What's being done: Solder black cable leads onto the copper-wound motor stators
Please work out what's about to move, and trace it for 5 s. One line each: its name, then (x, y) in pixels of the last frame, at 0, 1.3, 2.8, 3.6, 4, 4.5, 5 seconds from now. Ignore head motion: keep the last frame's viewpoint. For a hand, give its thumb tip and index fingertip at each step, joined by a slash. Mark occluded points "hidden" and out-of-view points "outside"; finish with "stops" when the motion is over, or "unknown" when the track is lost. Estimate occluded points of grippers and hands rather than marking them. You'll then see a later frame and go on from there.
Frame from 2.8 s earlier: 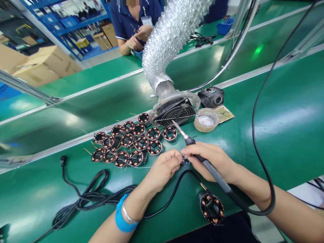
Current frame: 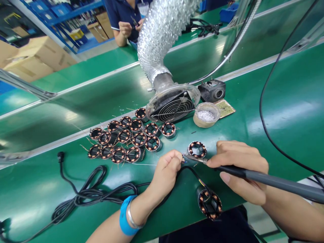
soldering iron: (247, 175) (249, 172) (214, 162) (236, 170) (244, 185) (243, 190) (246, 197)
black power cables: (89, 195) (90, 195) (80, 200) (83, 200) stops
left hand: (181, 157)/(181, 164) (183, 155)/(181, 163) (187, 156)/(180, 166) (182, 155)/(176, 164) (182, 157)/(177, 166) stops
right hand: (221, 172)/(208, 168) (225, 170)/(213, 164) (197, 161)/(192, 161) (212, 161)/(201, 149) (223, 177)/(211, 173) (221, 183)/(208, 177) (225, 187)/(210, 179)

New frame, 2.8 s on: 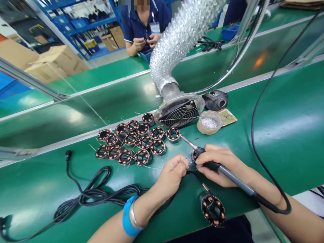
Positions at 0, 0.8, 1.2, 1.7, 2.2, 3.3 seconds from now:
soldering iron: (218, 167) (239, 173) (247, 188) (246, 193) (249, 199) (209, 166)
right hand: (201, 166)/(197, 165) (216, 165)/(206, 153) (226, 181)/(215, 176) (225, 186)/(212, 180) (228, 190)/(215, 182) (199, 162)/(193, 161)

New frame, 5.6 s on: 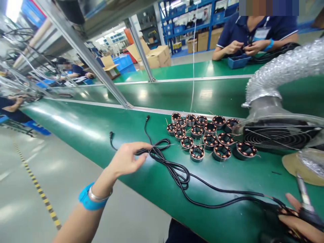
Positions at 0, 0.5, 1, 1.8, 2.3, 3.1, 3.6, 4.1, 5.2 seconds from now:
soldering iron: hidden hidden hidden (222, 84) (219, 67) (275, 202) (266, 206) (284, 214) (287, 208)
copper-wound stator: hidden hidden hidden (217, 94) (211, 94) stops
copper-wound stator: hidden hidden hidden (214, 100) (205, 97) stops
black power cables: (165, 161) (156, 164) (117, 131) (153, 88) (158, 92) stops
thin solder wire: (165, 146) (158, 126) (117, 95) hidden hidden hidden (196, 147) (203, 144) (217, 150)
copper-wound stator: (222, 153) (222, 153) (222, 153) (222, 153) (222, 153) (196, 153) (221, 183) (261, 199) (263, 198)
copper-wound stator: (197, 153) (197, 153) (197, 153) (197, 153) (197, 153) (185, 145) (197, 174) (221, 167) (224, 168)
left hand: (144, 153)/(151, 150) (151, 157)/(154, 145) (115, 113)/(113, 117) (151, 107)/(152, 105) (156, 107)/(156, 99) (191, 149)/(191, 143) (201, 190)/(212, 180) (218, 176)/(229, 171) (256, 177)/(251, 190)

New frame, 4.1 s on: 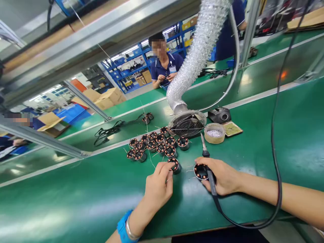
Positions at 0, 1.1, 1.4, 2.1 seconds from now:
thin solder wire: (150, 155) (161, 154) (163, 158) (158, 152)
left hand: (170, 173)/(175, 165) (188, 159)/(191, 169) (190, 172)/(191, 181) (193, 182)/(198, 191)

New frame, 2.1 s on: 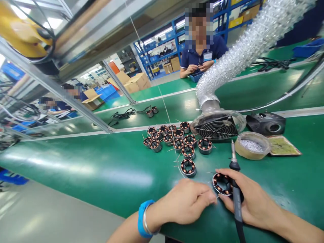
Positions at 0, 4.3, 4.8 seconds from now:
soldering iron: (236, 189) (306, 136) (306, 136)
thin solder wire: (175, 148) (171, 156) (171, 156)
left hand: (211, 196)/(215, 208) (162, 177)/(162, 174) unknown

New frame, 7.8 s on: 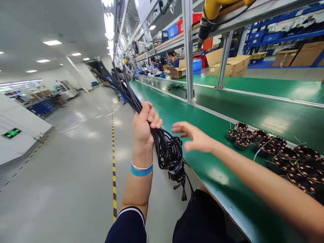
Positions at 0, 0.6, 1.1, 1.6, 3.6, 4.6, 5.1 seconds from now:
bundle of black cables: (162, 143) (142, 154) (113, 181) (128, 165) (172, 130) (135, 77) (192, 124)
clear plastic wrap: (176, 169) (168, 166) (166, 172) hidden (149, 172) (211, 149) (216, 182)
left hand: (144, 97)/(152, 107) (83, 102)/(92, 108) outside (82, 99)/(93, 112) (159, 71)/(161, 78) outside/(139, 14) (213, 145)/(210, 143)
right hand: (180, 147)/(172, 126) (167, 167)/(167, 160) (173, 158)/(168, 163) unknown

